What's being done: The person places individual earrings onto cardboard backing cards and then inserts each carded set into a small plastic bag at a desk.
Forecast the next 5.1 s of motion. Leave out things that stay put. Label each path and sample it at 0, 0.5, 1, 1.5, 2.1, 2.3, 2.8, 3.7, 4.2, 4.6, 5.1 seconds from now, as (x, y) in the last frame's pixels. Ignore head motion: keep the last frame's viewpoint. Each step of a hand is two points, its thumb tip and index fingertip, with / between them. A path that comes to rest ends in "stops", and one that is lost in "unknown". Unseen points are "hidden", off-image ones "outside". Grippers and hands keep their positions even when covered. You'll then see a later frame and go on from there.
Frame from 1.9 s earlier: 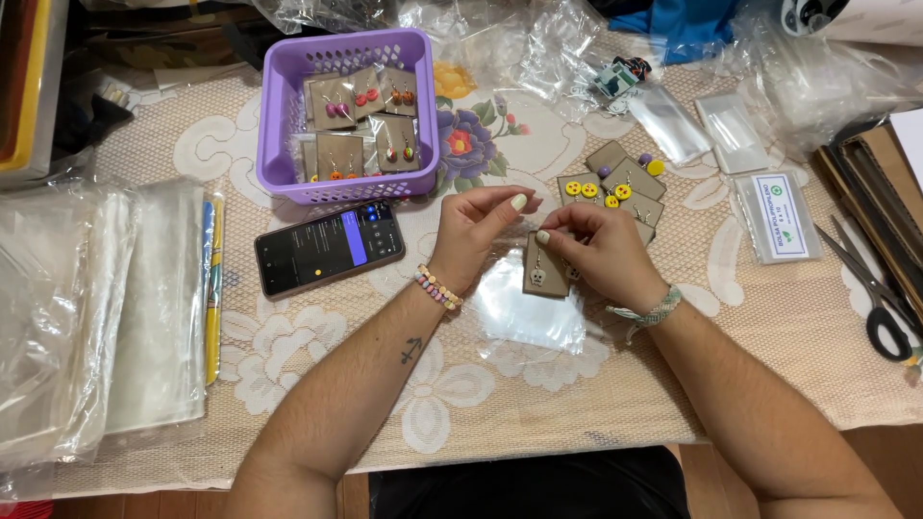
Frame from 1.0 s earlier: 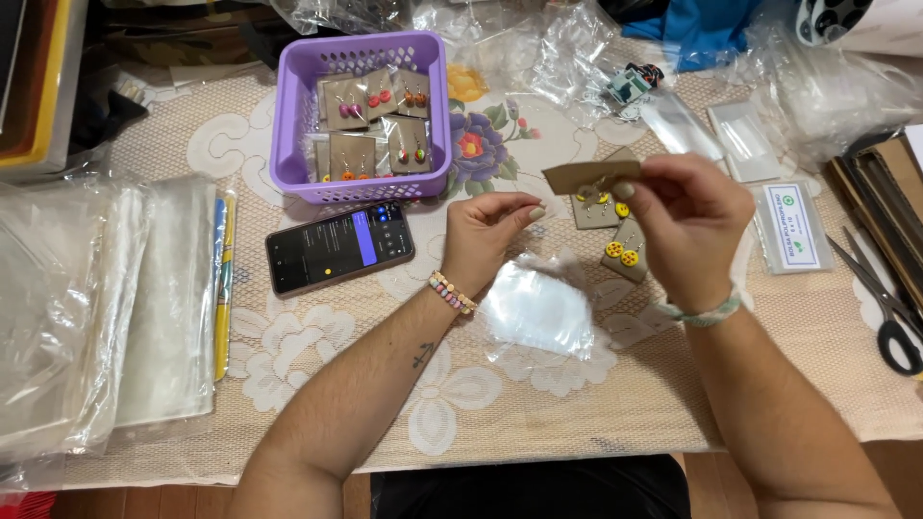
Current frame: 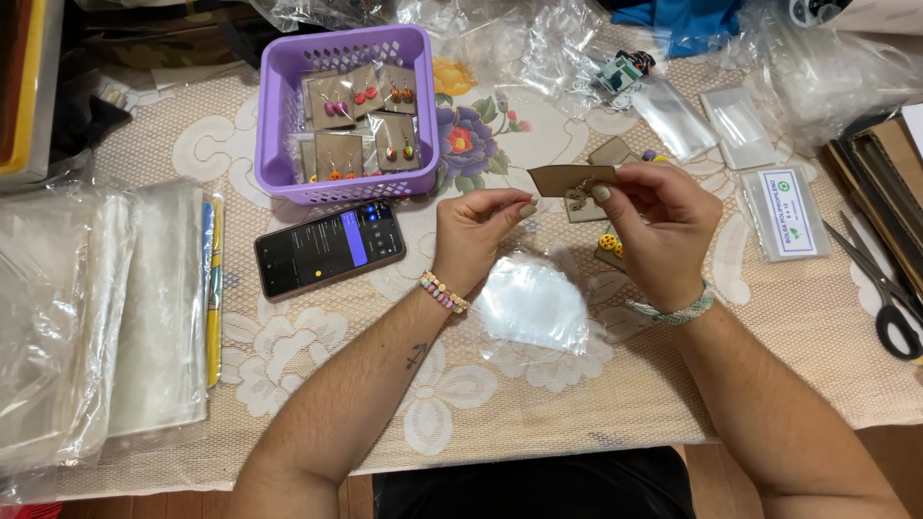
brown cardboard card with skull earrings: (573, 180) (567, 190) (565, 198) (571, 196) (575, 195) (585, 188) (586, 187) (585, 196) (582, 199) (580, 195) (587, 185)
right hand: (604, 184)/(617, 173) (593, 188)/(604, 173) (589, 190)/(595, 173) (595, 184)/(602, 165) (599, 183)/(605, 166) (613, 176)/(617, 160) (614, 185)/(627, 174) (616, 183)/(634, 183) (618, 187)/(636, 184) (614, 185)/(629, 181) (617, 178)/(630, 173)

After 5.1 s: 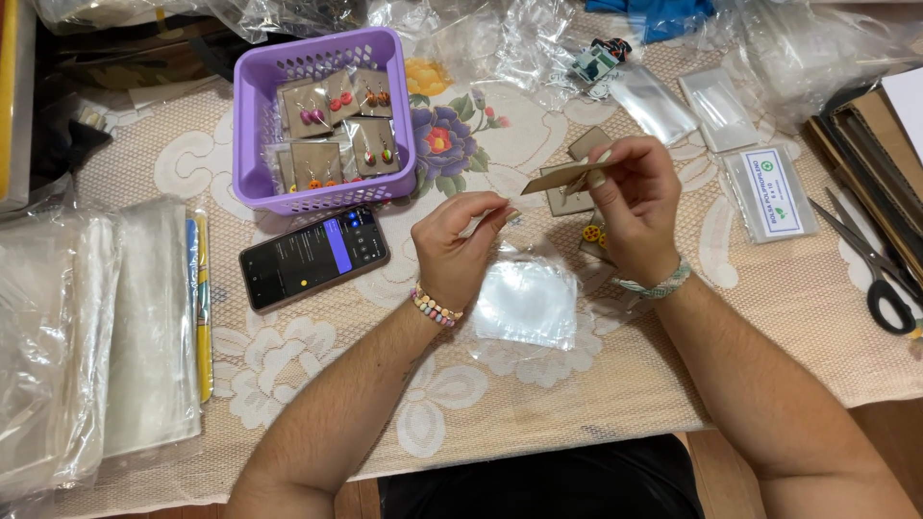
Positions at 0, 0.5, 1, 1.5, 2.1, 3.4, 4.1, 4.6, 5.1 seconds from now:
brown cardboard card with skull earrings: (564, 177) (555, 184) (545, 191) (553, 204) (549, 198) (554, 219) (554, 215) (552, 215) (550, 222)
left hand: (510, 207)/(506, 204) (510, 205)/(505, 202) (509, 204)/(504, 199) (532, 219)/(525, 184) (530, 215)/(518, 184) (526, 223)/(536, 210) (524, 226)/(533, 209) (523, 227)/(527, 228) (521, 221)/(527, 221)
right hand: (593, 169)/(606, 163) (582, 175)/(597, 168) (572, 182)/(581, 174) (559, 183)/(565, 158) (547, 190)/(548, 174) (542, 212)/(534, 198) (548, 208)/(535, 190) (545, 201)/(537, 191) (547, 207)/(542, 206)

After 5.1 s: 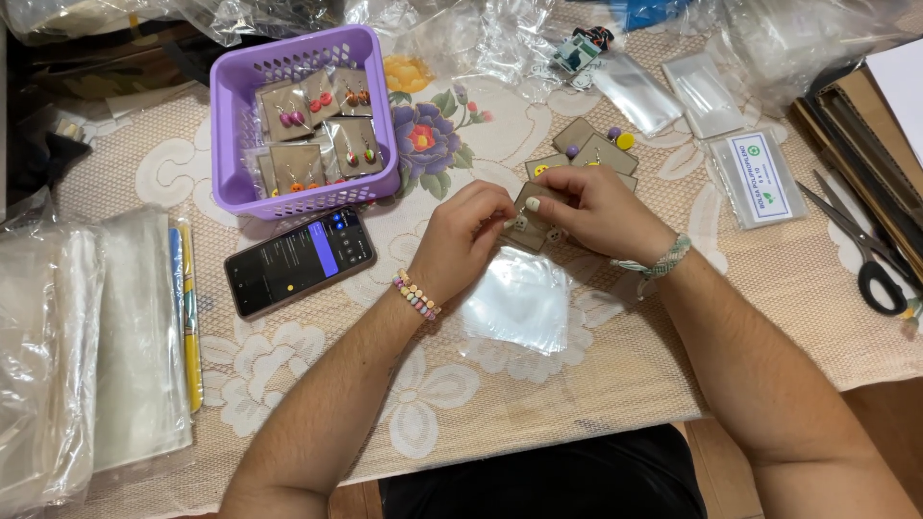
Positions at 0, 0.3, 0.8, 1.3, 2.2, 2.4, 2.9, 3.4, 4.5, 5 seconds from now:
brown cardboard card with skull earrings: (537, 218) (537, 225) (529, 225) (532, 226) (525, 216) (527, 215) (525, 221) (519, 199) (506, 210) (507, 215)
small clear plastic bag: (513, 235) (515, 238) (514, 237) (519, 239) (510, 231) (511, 229) (516, 232) (511, 210) (506, 219) (510, 222)
left hand: (507, 218)/(513, 218) (510, 217)/(518, 218) (509, 215)/(514, 216) (525, 229)/(522, 223) (523, 237)/(515, 229) (526, 234)/(515, 227) (518, 219)/(515, 220) (532, 227)/(506, 170) (520, 242)/(513, 149) (506, 222)/(524, 171)
right hand: (533, 203)/(528, 202) (522, 210)/(522, 200) (531, 217)/(515, 198) (532, 216)/(514, 194) (538, 210)/(523, 169) (538, 207)/(524, 176) (536, 215)/(522, 179) (532, 195)/(541, 176) (519, 204)/(522, 178) (522, 206)/(530, 197)

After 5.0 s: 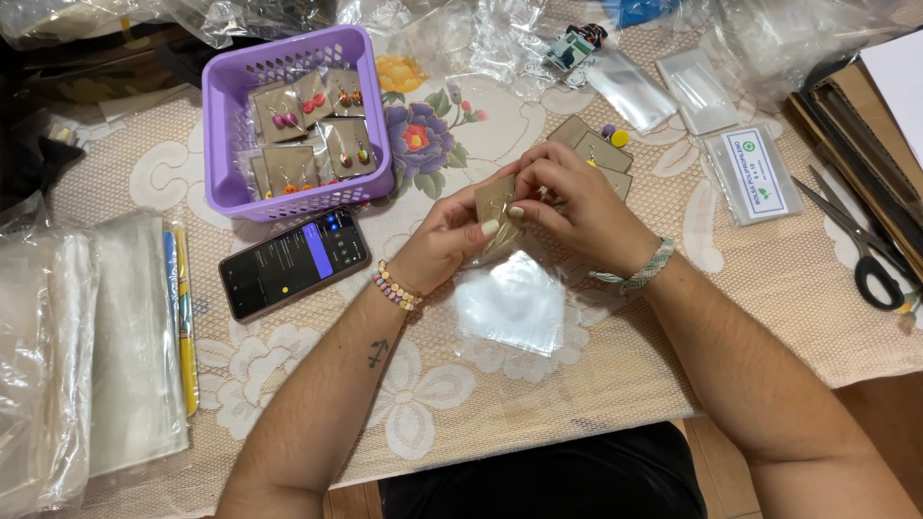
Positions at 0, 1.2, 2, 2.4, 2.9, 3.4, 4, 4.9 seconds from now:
brown cardboard card with skull earrings: (498, 213) (493, 218) (491, 219) (494, 221) (492, 222) (497, 224) (518, 204) (513, 236)
small clear plastic bag: (500, 221) (494, 225) (493, 226) (496, 228) (495, 229) (500, 232) (518, 207) (512, 230)
left hand: (496, 220)/(514, 169) (495, 203)/(490, 194) (489, 215)/(476, 189) (490, 213)/(474, 193) (491, 216)/(476, 192) (496, 219)/(479, 194) (513, 213)/(505, 176) (485, 190)/(492, 181)
right hand: (513, 204)/(520, 195) (502, 223)/(507, 215) (497, 239)/(505, 235) (494, 244)/(495, 234) (507, 242)/(497, 247) (503, 240)/(491, 247) (519, 193)/(514, 187) (515, 203)/(523, 201)

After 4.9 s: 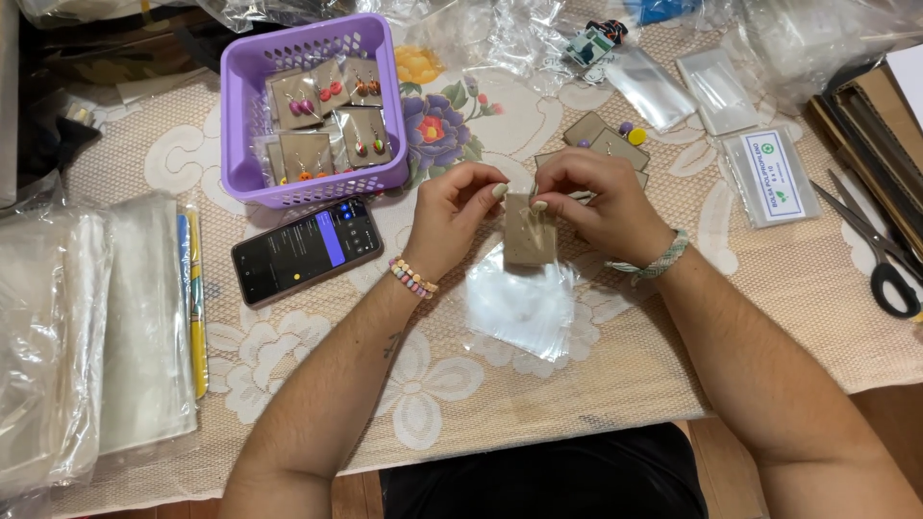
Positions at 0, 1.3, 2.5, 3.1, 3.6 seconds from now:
brown cardboard card with skull earrings: (528, 231) (517, 216) (515, 200) (512, 196) (516, 184)
small clear plastic bag: (528, 225) (517, 211) (515, 193) (512, 189) (516, 174)
left hand: (502, 184)/(509, 176) (507, 190)/(509, 161) (505, 177)/(511, 168) (494, 181)/(490, 178) (496, 185)/(502, 173)
right hand: (531, 198)/(540, 196) (534, 186)/(531, 183) (535, 182)/(535, 165) (538, 177)/(531, 170) (543, 178)/(531, 169)

